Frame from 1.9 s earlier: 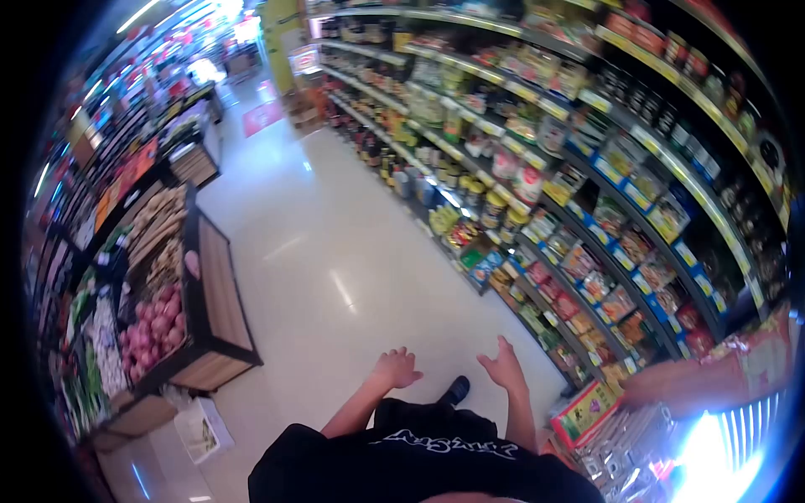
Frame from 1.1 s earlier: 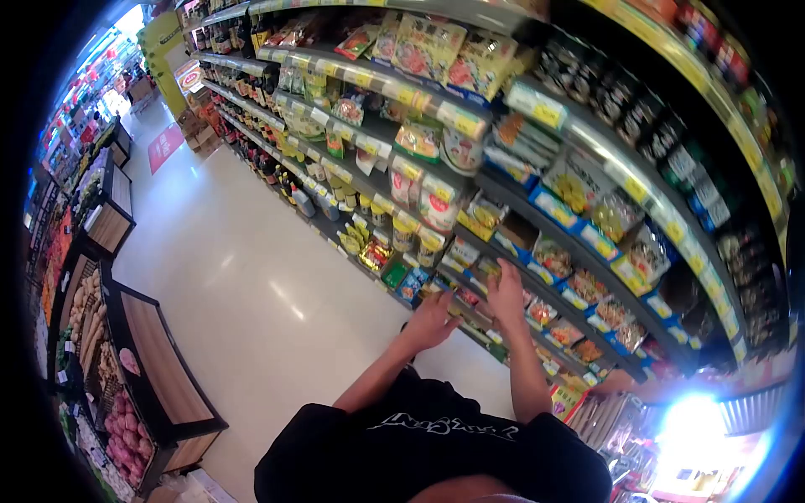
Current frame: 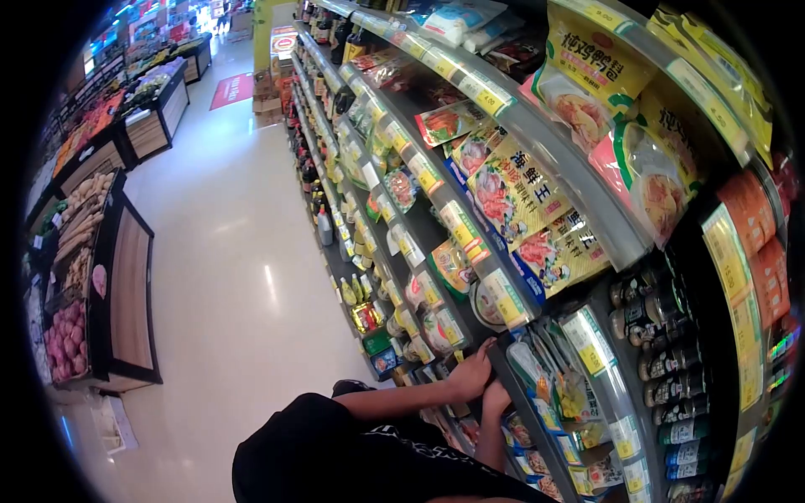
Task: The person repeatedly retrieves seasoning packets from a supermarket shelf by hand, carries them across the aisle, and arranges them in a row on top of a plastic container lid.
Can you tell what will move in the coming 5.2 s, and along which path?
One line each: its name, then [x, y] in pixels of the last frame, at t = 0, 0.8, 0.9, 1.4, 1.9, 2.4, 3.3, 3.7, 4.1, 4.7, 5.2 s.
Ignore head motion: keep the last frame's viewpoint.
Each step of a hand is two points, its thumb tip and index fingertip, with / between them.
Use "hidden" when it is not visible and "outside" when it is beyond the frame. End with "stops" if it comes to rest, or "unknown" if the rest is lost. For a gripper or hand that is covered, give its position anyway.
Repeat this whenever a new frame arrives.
green and white seasoning packet: hidden [381, 480] [366, 490] outside outside hidden hidden hidden hidden hidden hidden
left hand: [485, 377]/[490, 347] [377, 493]/[378, 490] outside/[369, 502] outside unknown
right hand: [499, 368]/[504, 363] [377, 466]/[376, 460] [358, 478]/[355, 475] outside unknown

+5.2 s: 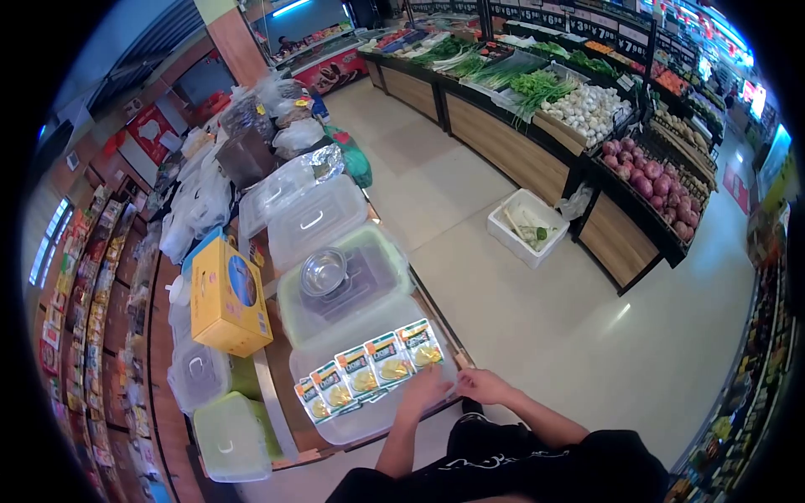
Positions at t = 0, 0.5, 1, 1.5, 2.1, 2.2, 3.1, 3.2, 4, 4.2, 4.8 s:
left hand: [449, 384]/[437, 372] [547, 420]/[536, 406] [634, 465]/[634, 449] [678, 468]/[681, 454] unknown
right hand: [459, 390]/[460, 380] [568, 432]/[569, 420] [641, 463]/[645, 455] [700, 482]/[704, 480] unknown

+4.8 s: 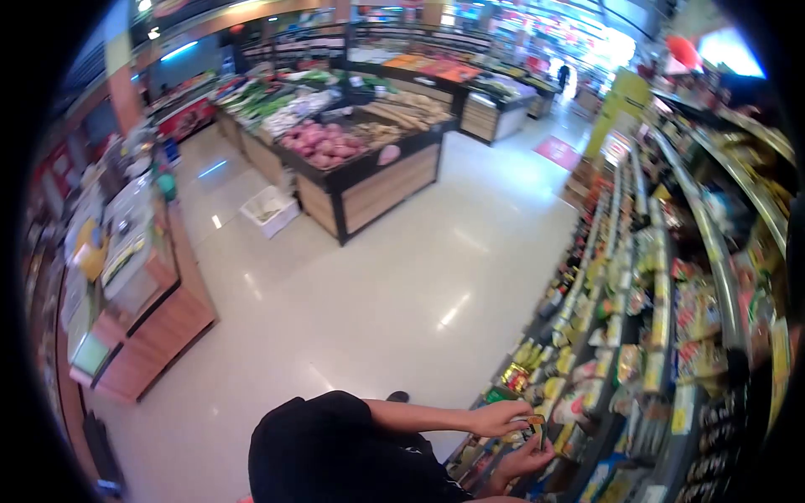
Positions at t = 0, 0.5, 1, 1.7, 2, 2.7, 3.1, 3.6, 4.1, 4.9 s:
green and white seasoning packet: [528, 431] [332, 345] [214, 332] [170, 278] [163, 262] [149, 245] [137, 242] stops
left hand: [528, 424]/[530, 414] [307, 330]/[312, 332] [189, 319]/[200, 321] [155, 264]/[162, 270] [150, 251]/[156, 256] [139, 241]/[143, 245] [130, 236]/[127, 240] [131, 237]/[127, 235] [132, 237]/[128, 237] [161, 261]/[162, 262]
right hand: [538, 437]/[546, 439] [325, 332]/[324, 333] [199, 319]/[202, 324] [159, 263]/[161, 269] [154, 246]/[155, 253] [141, 228]/[142, 235] [134, 235]/[136, 236] [136, 240]/[142, 239] [143, 238]/[148, 235] [179, 250]/[185, 251]

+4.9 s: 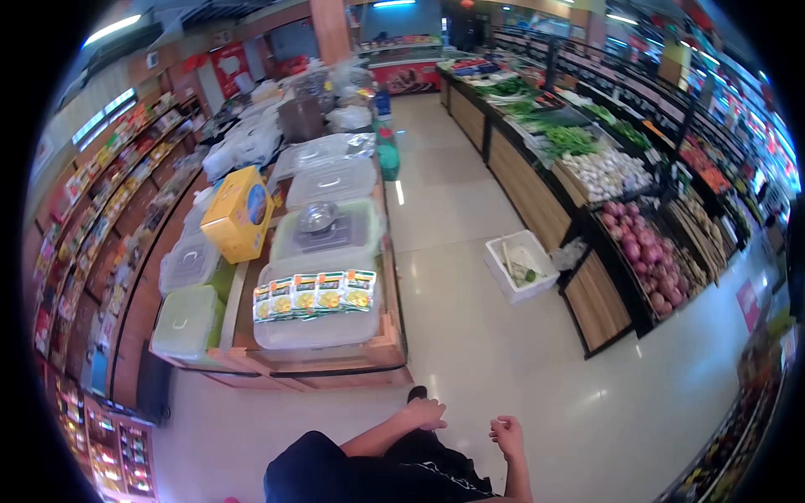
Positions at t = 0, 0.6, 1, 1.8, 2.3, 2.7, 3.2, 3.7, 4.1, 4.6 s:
left hand: [444, 425]/[437, 412] [515, 451]/[518, 433] [564, 437]/[559, 421] [632, 500]/[634, 494] outside unknown
right hand: [493, 423]/[499, 420] [543, 468]/[547, 467] [592, 436]/[598, 431] [621, 499]/[622, 497] outside unknown

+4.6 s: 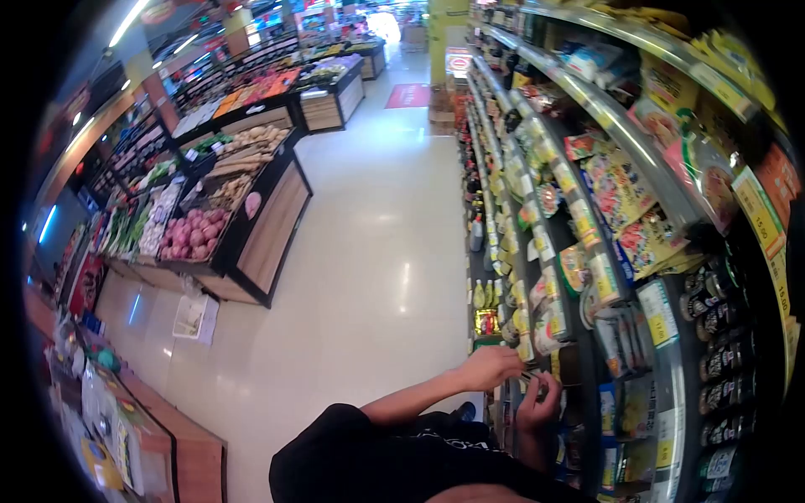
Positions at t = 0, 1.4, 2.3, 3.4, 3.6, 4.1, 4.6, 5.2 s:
green and white seasoning packet: [532, 377] [206, 476] [170, 501] [129, 476] [124, 472] [121, 466] stops
left hand: [517, 375]/[517, 368] [191, 480]/[202, 480] outside/[164, 500] [125, 477]/[128, 477] [119, 472]/[121, 472] [118, 468]/[118, 469] [113, 464]/[112, 466] [149, 476]/[151, 467]
right hand: [537, 378]/[543, 374] [178, 467]/[187, 469] [152, 496]/[160, 500] [116, 469]/[119, 471] [115, 466]/[117, 468] [116, 461]/[115, 455] [113, 456]/[113, 452] [137, 458]/[142, 454]

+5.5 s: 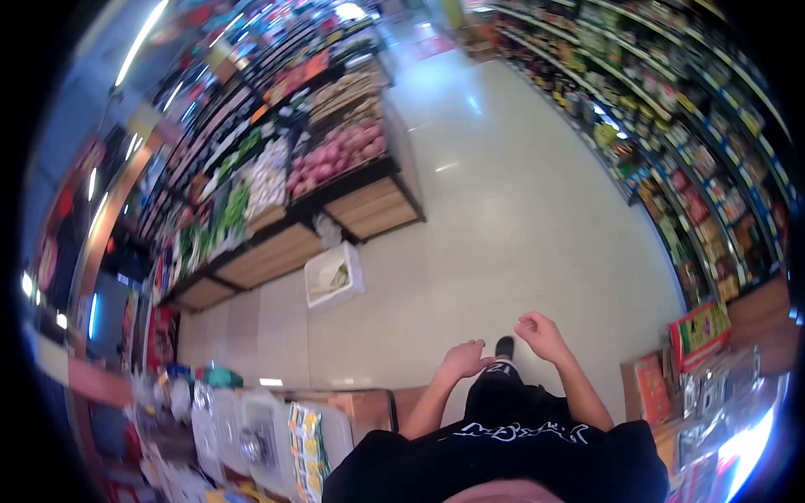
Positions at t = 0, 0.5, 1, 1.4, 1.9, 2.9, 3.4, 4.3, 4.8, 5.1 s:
green and white seasoning packet: hidden hidden hidden hidden hidden hidden hidden [652, 102] [634, 182] [628, 242]
left hand: [492, 360]/[479, 349] [591, 261]/[580, 252] [641, 184]/[634, 179] [649, 153]/[639, 149] [669, 119]/[664, 114] [692, 87]/[695, 88] [698, 92]/[698, 90] [659, 109]/[659, 117] [651, 183]/[652, 195] [647, 239]/[645, 245]
right hand: [518, 328]/[522, 320] [613, 246]/[616, 242] [661, 219]/[669, 218] [675, 161]/[679, 164] [689, 105]/[695, 103] [697, 90]/[701, 93] [700, 102]/[700, 105] [649, 91]/[647, 91] [621, 173]/[623, 180] [616, 236]/[618, 241]

